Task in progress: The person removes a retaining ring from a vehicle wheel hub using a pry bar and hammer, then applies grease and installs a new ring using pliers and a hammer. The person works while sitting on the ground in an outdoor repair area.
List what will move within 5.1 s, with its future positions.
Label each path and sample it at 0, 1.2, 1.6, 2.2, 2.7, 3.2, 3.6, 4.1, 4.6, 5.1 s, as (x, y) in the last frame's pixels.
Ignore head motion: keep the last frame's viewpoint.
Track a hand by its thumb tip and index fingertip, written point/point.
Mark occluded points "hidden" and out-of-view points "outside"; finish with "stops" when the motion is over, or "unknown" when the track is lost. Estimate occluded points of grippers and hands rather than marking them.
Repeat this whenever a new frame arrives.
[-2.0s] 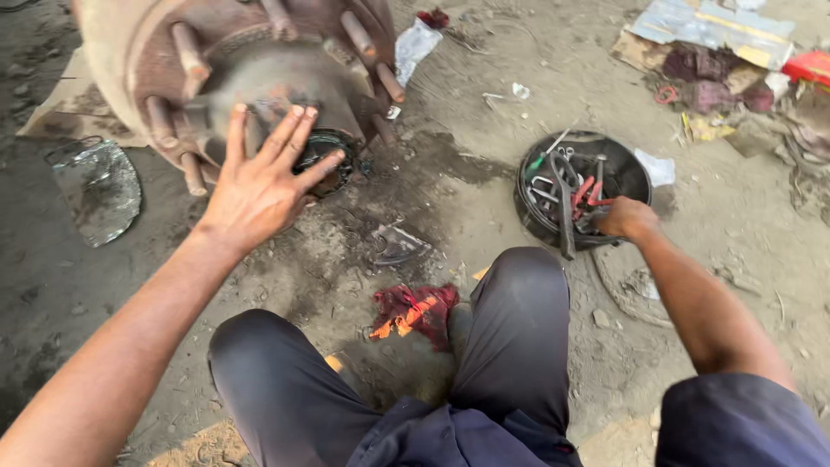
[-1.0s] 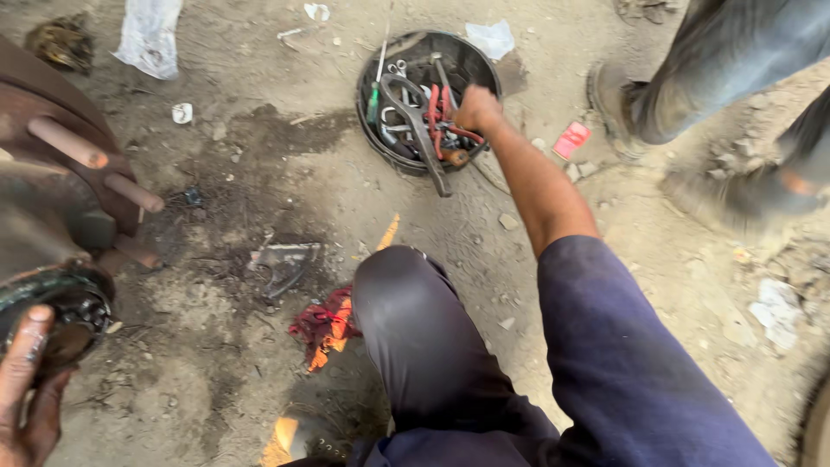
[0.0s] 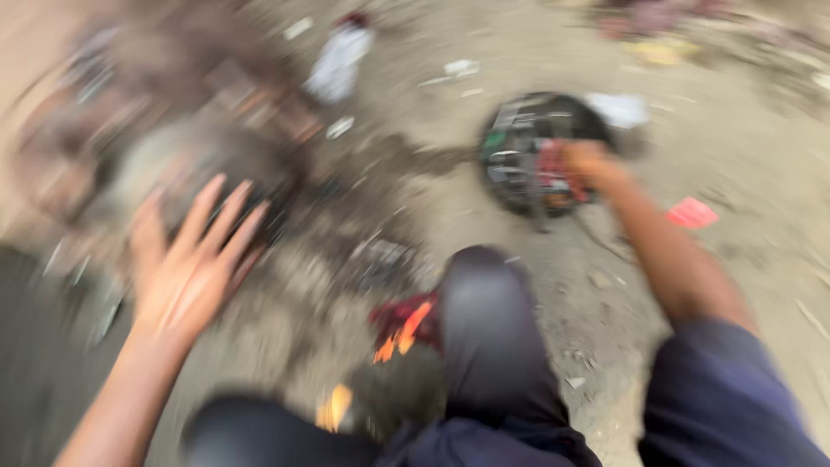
red-handled circlip pliers: (560, 166) (314, 243) (320, 236) (335, 281) (325, 271) (327, 270) (321, 275) stops
left hand: (248, 256)/(251, 208) (243, 259)/(258, 215) (242, 254)/(261, 212) (245, 249)/(262, 209) stops
right hand: (544, 147)/(532, 152) (305, 253)/(298, 231) (311, 254)/(308, 233) (346, 306)/(338, 263) (345, 296)/(326, 249) (347, 294)/(329, 249) (335, 299)/(318, 252) (336, 297)/(323, 249) (334, 294)/(324, 246) (323, 294)/(318, 242)

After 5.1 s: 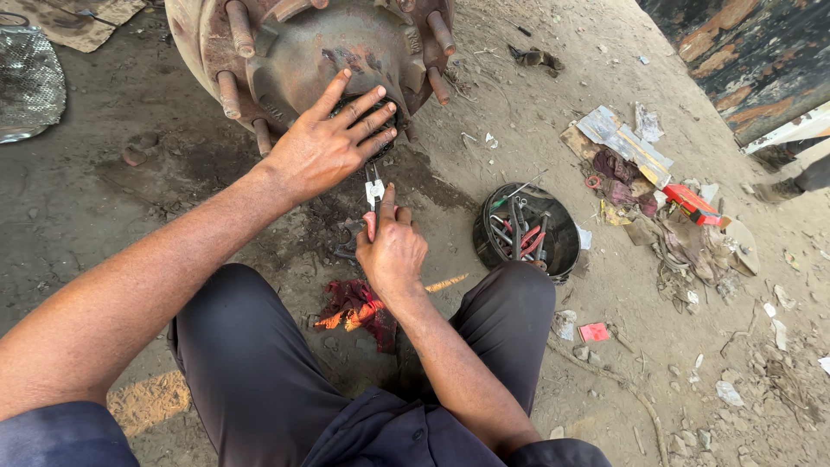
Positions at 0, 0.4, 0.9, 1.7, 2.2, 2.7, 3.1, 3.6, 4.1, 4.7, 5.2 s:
red-handled circlip pliers: (376, 209) (373, 216) (368, 215) (364, 220) (368, 217) (371, 216) (371, 215) (372, 215) (373, 215) (347, 219) (399, 228)
left hand: (357, 152)/(389, 130) (357, 152)/(389, 131) (354, 153)/(390, 131) (346, 151)/(385, 133) (348, 152)/(385, 132) (343, 147)/(386, 133) (335, 170)/(381, 138) (335, 171)/(381, 138) (337, 173)/(385, 138) (326, 161)/(371, 132) (322, 150)/(371, 119)
right hand: (365, 229)/(395, 184) (366, 224)/(371, 209) (390, 214)/(358, 208) (378, 214)/(352, 235) (380, 209)/(371, 238) (382, 205)/(373, 243) (381, 206)/(374, 243) (380, 205)/(372, 241) (382, 205)/(375, 243) (342, 215)/(334, 234) (412, 211)/(379, 239)

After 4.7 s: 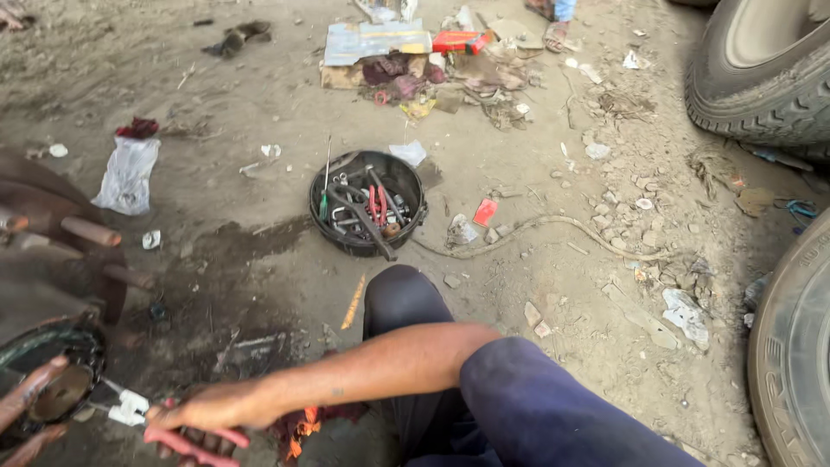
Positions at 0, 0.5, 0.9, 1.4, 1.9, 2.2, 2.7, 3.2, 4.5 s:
red-handled circlip pliers: (162, 423) (214, 379) (362, 185) (382, 213) (395, 214) (401, 215) stops
steel bar with flared head: (384, 192) (384, 192) (384, 192) (384, 192) (387, 181) (389, 175) (353, 124) (171, 393) (172, 393)
left hand: (86, 392)/(96, 322) (42, 417)/(49, 342) (87, 419)/(88, 352) unknown
right hand: (152, 428)/(168, 446) (202, 361)/(212, 402) (344, 183)/(372, 199) (371, 219)/(389, 207) (366, 204)/(377, 202) (380, 192)/(383, 187) (346, 140)/(344, 130) (207, 419)/(226, 426) (189, 417)/(203, 410)

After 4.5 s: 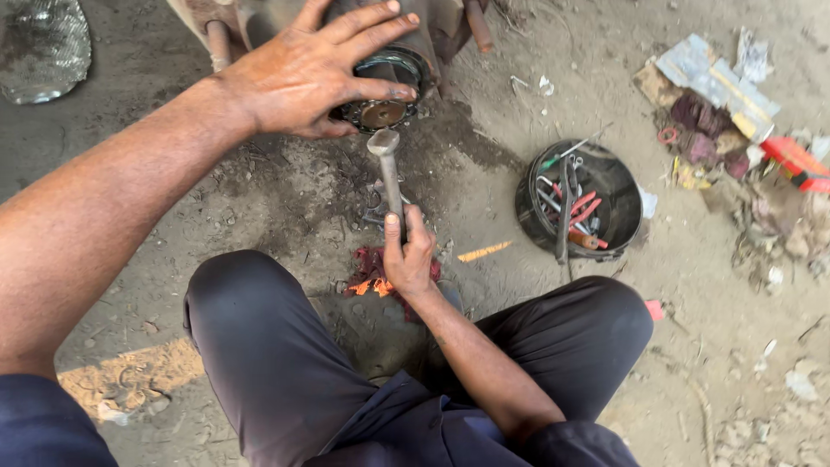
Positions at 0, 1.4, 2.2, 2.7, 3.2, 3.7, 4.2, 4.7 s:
steel bar with flared head: (390, 185) (387, 195) (372, 182) (383, 196) (376, 178) (397, 184) (435, 149) (429, 139)
left hand: (338, 140)/(406, 95) (337, 139)/(411, 100) (339, 132)/(409, 94) (337, 132)/(410, 93) (335, 132)/(408, 94) (349, 143)/(417, 61) (360, 154)/(315, 60) (357, 162)/(325, 80)
right hand: (390, 212)/(394, 216) (386, 203)/(390, 202) (379, 204)/(385, 201) (384, 204)/(390, 210) (383, 199)/(387, 195) (396, 205)/(395, 213) (433, 178)/(428, 190) (430, 172)/(425, 181)

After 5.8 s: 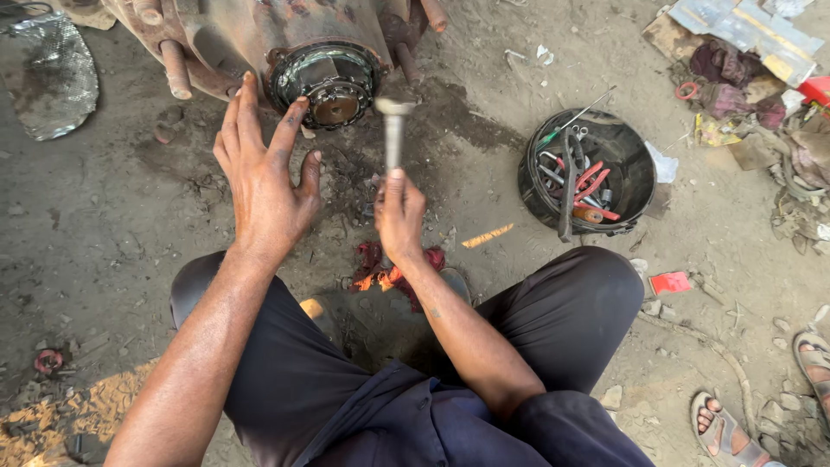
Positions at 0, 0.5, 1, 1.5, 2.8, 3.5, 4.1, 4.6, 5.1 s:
steel bar with flared head: (393, 149) (388, 149) (385, 174) (374, 160) (387, 167) (550, 145) (484, 170) (426, 200) (456, 173)
hammer with orange wooden handle: (587, 214) (587, 214) (587, 214) (587, 214) (587, 214) (587, 214) (587, 214) (583, 202) (603, 193)
left hand: (311, 160)/(303, 102) (306, 156)/(294, 104) (301, 154)/(266, 104) (295, 155)/(263, 103) (295, 148)/(253, 98) (367, 241)/(369, 207) (438, 212)/(425, 201) (444, 179)/(447, 195) (479, 167)/(477, 177)
right hand: (395, 175)/(379, 195) (392, 175)/(377, 195) (382, 190)/(378, 199) (376, 176)/(373, 180) (384, 181)/(376, 183) (542, 82)/(544, 112) (490, 187)/(487, 193) (563, 199)/(575, 196) (583, 192)/(584, 207)

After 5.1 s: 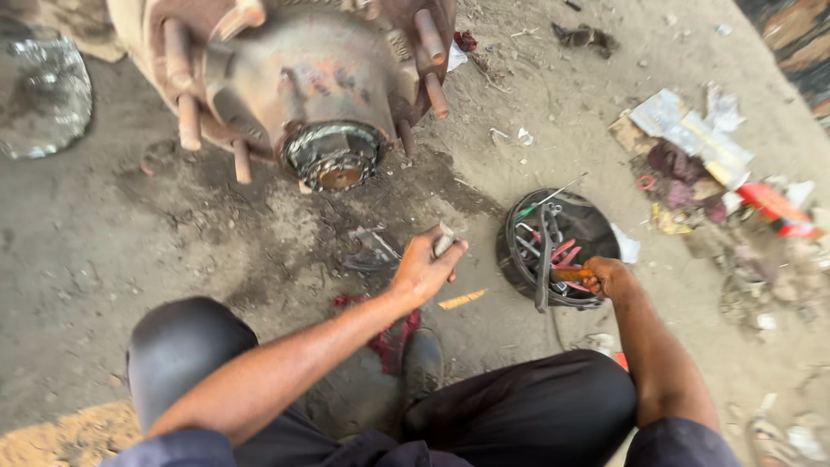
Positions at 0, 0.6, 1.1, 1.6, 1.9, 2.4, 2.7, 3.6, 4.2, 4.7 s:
steel bar with flared head: (441, 245) (458, 264) (517, 297) (577, 258) (560, 260) (560, 260) (560, 260) (560, 260) (560, 260) hidden
hammer with orange wooden handle: (575, 274) (654, 269) (719, 240) (705, 262) (696, 257) (676, 235) (661, 211) (664, 391) (615, 344) (686, 265)
green-handled screwdriver: (529, 210) (529, 210) (529, 210) (529, 210) (557, 208) (560, 210) (531, 191) (580, 144) (586, 112) (589, 96)
left hand: (463, 242)/(461, 251) (458, 270)/(473, 251) (512, 310)/(528, 296) (590, 300)/(591, 300) (561, 222)/(558, 219) (552, 227)/(563, 215) (544, 204)/(534, 181) (613, 164)/(616, 105) (615, 131)/(612, 73) (591, 91)/(591, 66)
right hand: (556, 269)/(557, 284) (677, 256)/(670, 259) (684, 264)/(657, 247) (670, 298)/(655, 301) (672, 300)/(653, 296) (661, 288)/(629, 288) (630, 264)/(593, 266) (584, 376)/(559, 357) (585, 352)/(545, 341) (673, 289)/(613, 279)

